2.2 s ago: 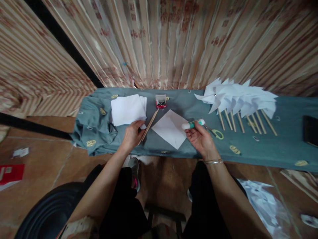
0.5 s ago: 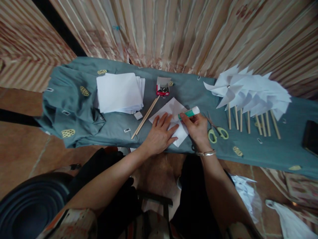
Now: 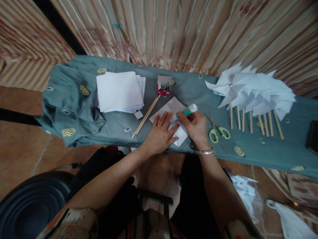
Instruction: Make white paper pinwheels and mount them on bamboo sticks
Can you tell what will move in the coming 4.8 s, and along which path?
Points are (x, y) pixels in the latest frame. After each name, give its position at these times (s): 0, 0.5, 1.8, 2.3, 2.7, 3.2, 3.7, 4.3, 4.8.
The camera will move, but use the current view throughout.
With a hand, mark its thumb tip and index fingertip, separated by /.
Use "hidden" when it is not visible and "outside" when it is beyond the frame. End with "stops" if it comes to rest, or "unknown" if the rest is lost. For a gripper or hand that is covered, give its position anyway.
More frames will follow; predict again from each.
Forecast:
green and white glue stick: (187, 112) (185, 113) hidden hidden (189, 114) (189, 114) (189, 114) (186, 115) (182, 116)

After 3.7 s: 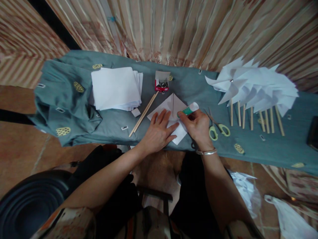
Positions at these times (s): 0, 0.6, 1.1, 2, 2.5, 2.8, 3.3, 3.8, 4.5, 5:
green and white glue stick: (188, 111) (184, 112) (181, 113) (202, 111) (199, 117) (182, 124) (173, 127) (170, 128) (166, 130) (161, 131)
white glue stick cap: (136, 112) (136, 112) (136, 112) (136, 112) (137, 114) (142, 116) (153, 124) (156, 127) (151, 132) (147, 133)
left hand: (176, 137)/(178, 124) (175, 137)/(179, 123) (175, 137)/(179, 123) (171, 130)/(173, 113) (139, 120)/(137, 109) (143, 120)/(145, 113) (157, 129)/(156, 120) (156, 132)/(158, 123) (159, 137)/(158, 127) (155, 137)/(154, 127)
right hand: (179, 112)/(183, 116) (177, 112)/(180, 114) (174, 116)/(177, 115) (206, 108)/(200, 111) (201, 117)/(197, 115) (184, 128)/(182, 121) (174, 132)/(174, 123) (171, 133)/(171, 125) (169, 136)/(169, 124) (173, 132)/(170, 137)

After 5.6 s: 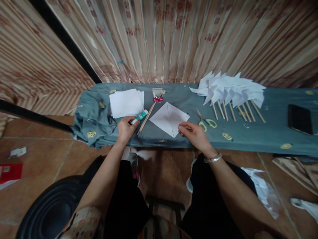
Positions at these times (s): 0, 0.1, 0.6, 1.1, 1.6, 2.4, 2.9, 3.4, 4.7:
left hand: (138, 121)/(137, 119) (139, 121)/(135, 116) (168, 135)/(171, 126) (166, 125)/(168, 126) (165, 125)/(167, 127) (165, 124)/(165, 127) (165, 124)/(166, 127) (165, 125)/(166, 127) (168, 127)/(168, 124)
right hand: (178, 128)/(178, 128) (179, 130)/(177, 128) (180, 134)/(172, 127) (177, 129)/(172, 123) (173, 131)/(170, 121) (170, 130)/(168, 122) (170, 128)/(167, 121) (169, 125)/(167, 119) (184, 117)/(182, 110)

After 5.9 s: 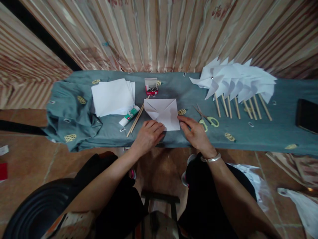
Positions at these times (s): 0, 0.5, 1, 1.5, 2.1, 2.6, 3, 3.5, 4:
white pinwheel paper square: (162, 114) (161, 112) (168, 119) stops
left hand: (164, 134)/(165, 129) (164, 129)/(164, 129) (164, 137)/(165, 136) (164, 135)/(167, 132) stops
right hand: (180, 123)/(175, 119) (181, 123)/(175, 118) (172, 130)/(171, 130) (171, 129)/(171, 130) (172, 128)/(171, 128) (172, 127)/(170, 129) (171, 128)/(167, 124) (171, 126)/(165, 121) (172, 125)/(164, 120)

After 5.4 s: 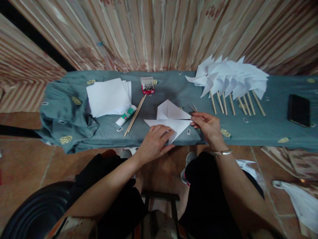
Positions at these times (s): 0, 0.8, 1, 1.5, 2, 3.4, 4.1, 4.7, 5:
white pinwheel paper square: (168, 119) (169, 117) (169, 116) (168, 114) stops
left hand: (174, 145)/(175, 132) (165, 134)/(167, 129) (166, 132)/(167, 129) (163, 129)/(166, 128) (165, 130)/(169, 126) (163, 129)/(167, 126) stops
right hand: (190, 117)/(191, 115) (186, 130)/(179, 125) (184, 132)/(174, 125) (176, 126)/(173, 126) (171, 120)/(169, 122) (170, 120)/(168, 120) (170, 119)/(165, 119) (170, 122)/(162, 117) (169, 123)/(162, 118)

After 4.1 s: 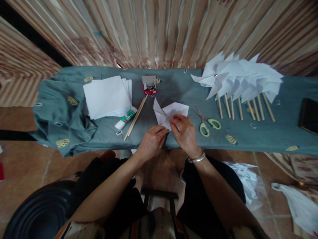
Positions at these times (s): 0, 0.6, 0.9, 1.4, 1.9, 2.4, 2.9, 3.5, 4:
white pinwheel paper square: (168, 118) (169, 117) (168, 116) (170, 118) (170, 118) (168, 119) (164, 126) stops
left hand: (166, 134)/(170, 131) (165, 134)/(171, 131) (165, 134)/(170, 132) (165, 134)/(170, 132) (165, 135)/(170, 130) (160, 132)/(166, 127) (172, 153)/(173, 142) (162, 145)/(164, 143) (161, 142)/(163, 140)
right hand: (172, 123)/(167, 122) (173, 127)/(164, 120) (172, 127)/(164, 121) (185, 119)/(178, 113) (191, 118)/(187, 108) (184, 111)/(183, 99) (184, 125)/(184, 117) (189, 140)/(177, 134) (184, 142)/(174, 136)

